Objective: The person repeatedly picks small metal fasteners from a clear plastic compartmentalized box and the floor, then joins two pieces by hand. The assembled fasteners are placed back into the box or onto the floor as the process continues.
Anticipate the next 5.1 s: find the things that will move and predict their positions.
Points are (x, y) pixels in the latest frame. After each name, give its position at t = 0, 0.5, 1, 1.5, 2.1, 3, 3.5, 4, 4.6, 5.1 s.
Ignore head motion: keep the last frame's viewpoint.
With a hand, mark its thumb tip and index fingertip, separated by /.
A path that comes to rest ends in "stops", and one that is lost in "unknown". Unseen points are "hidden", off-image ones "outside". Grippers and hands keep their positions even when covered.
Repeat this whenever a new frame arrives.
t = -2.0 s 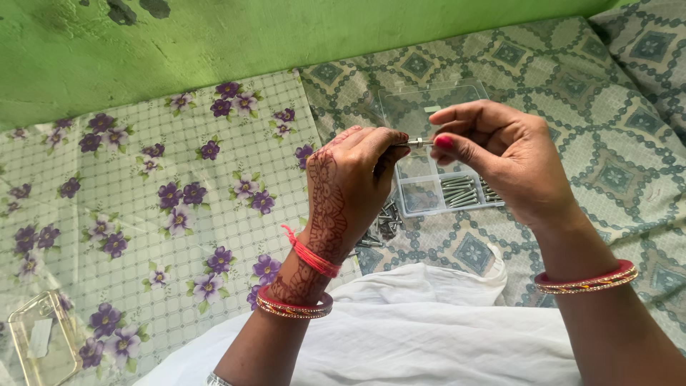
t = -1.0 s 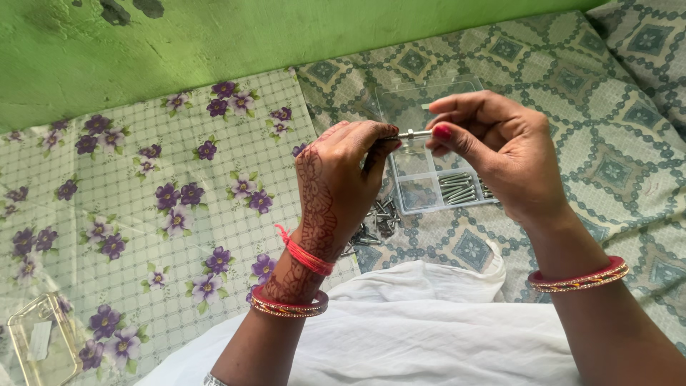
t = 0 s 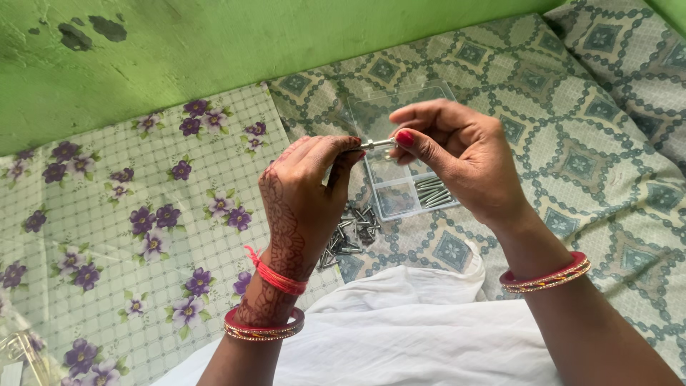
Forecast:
long silver bolt: (378, 143) (376, 141) (378, 139) (378, 140) (376, 138) (383, 181) (358, 183) (359, 185) (360, 192) (361, 197)
small silver hex nut: (371, 144) (371, 142) (372, 140) (373, 141) (369, 139) (380, 181) (355, 183) (356, 185) hidden hidden
left hand: (361, 149)/(353, 144) (360, 148)/(353, 143) (362, 146)/(355, 142) (365, 146)/(358, 140) (360, 145)/(357, 135) (378, 184)/(373, 181) (348, 187)/(348, 182) (348, 188)/(353, 180) (348, 195)/(352, 188) (349, 196)/(352, 192)
right hand: (409, 139)/(397, 124) (405, 140)/(395, 121) (405, 139)/(394, 122) (401, 141)/(389, 129) (399, 143)/(390, 130) (400, 179)/(390, 178) (365, 186)/(367, 180) (368, 192)/(368, 185) (369, 196)/(368, 184) (367, 201)/(369, 195)

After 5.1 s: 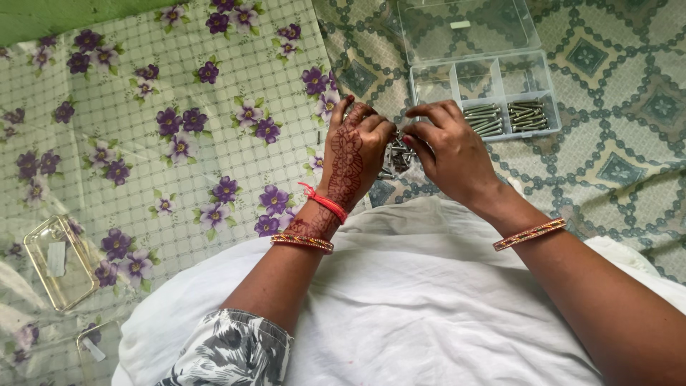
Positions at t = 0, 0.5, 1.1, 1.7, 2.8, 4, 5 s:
long silver bolt: (399, 134) (399, 135) (401, 136) (394, 135) (503, 104) (528, 123) hidden
left hand: (386, 132)/(389, 128) (386, 137)/(389, 136) (386, 139)/(391, 134) (377, 142)/(387, 135) (373, 149)/(372, 137) (351, 169)/(345, 140) (347, 157)/(354, 141)
right hand: (405, 139)/(408, 132) (406, 142)/(407, 133) (410, 139)/(409, 131) (404, 144)/(401, 131) (521, 101)/(516, 99) (545, 130)/(535, 120) (376, 131)/(373, 130)

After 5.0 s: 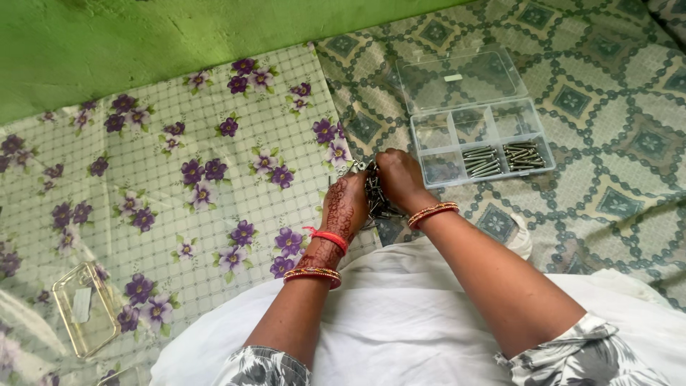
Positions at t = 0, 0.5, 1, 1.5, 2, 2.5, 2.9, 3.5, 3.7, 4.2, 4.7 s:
long silver bolt with nut: hidden (389, 167) (399, 168) (401, 166) (405, 150) (418, 128) (424, 128) (417, 130) (417, 124) stops
left hand: (357, 194)/(363, 179) (393, 190)/(393, 169) (392, 180)/(397, 166) (391, 172)/(396, 163) (400, 154)/(398, 144) (411, 132)/(403, 127) (417, 130)/(411, 125) (413, 131)/(409, 124) (411, 127)/(409, 122) (410, 126)/(409, 120) (414, 125)/(414, 114)
right hand: (383, 168)/(380, 168) (396, 160)/(393, 156) (409, 168)/(405, 166) (410, 171)/(404, 163) (414, 153)/(410, 144) (438, 121)/(430, 118) (437, 123)/(429, 119) (429, 128)/(425, 117) (431, 128)/(424, 118) (433, 126)/(426, 115) (435, 124)/(427, 111)

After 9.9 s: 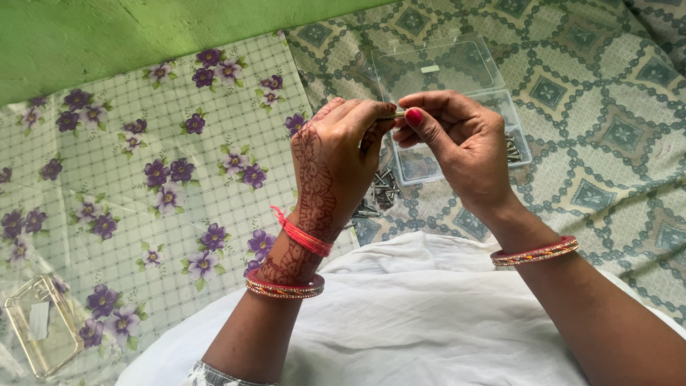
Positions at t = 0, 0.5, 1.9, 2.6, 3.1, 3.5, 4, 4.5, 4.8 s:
left hand: (390, 118)/(389, 114) (390, 120)/(388, 116) (388, 123)/(385, 115) (387, 123)/(384, 116) (389, 123)/(384, 116) (391, 123)/(388, 119) (383, 122)/(388, 119) (387, 126)/(384, 123) (378, 130)/(385, 121)
right hand: (413, 120)/(406, 103) (413, 120)/(403, 105) (413, 122)/(410, 99) (412, 122)/(407, 105) (409, 130)/(406, 111) (409, 126)/(403, 112) (403, 129)/(396, 115) (399, 131)/(399, 119) (395, 131)/(395, 119)

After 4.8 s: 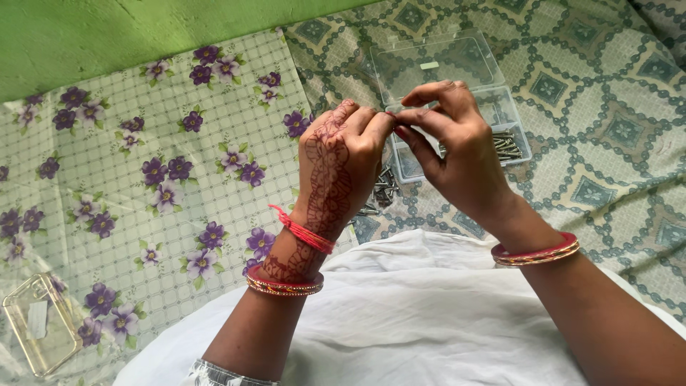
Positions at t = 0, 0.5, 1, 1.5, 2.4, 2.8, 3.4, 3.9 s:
left hand: (380, 127)/(387, 118) (384, 128)/(382, 124) (379, 126)/(382, 119) (379, 130)/(377, 130) (381, 128)/(381, 125) (371, 136)/(381, 131) stops
right hand: (397, 128)/(397, 117) (400, 136)/(402, 124) (396, 135)/(400, 124) (393, 136)/(399, 125) (396, 136)/(400, 125) (395, 136)/(401, 126) stops

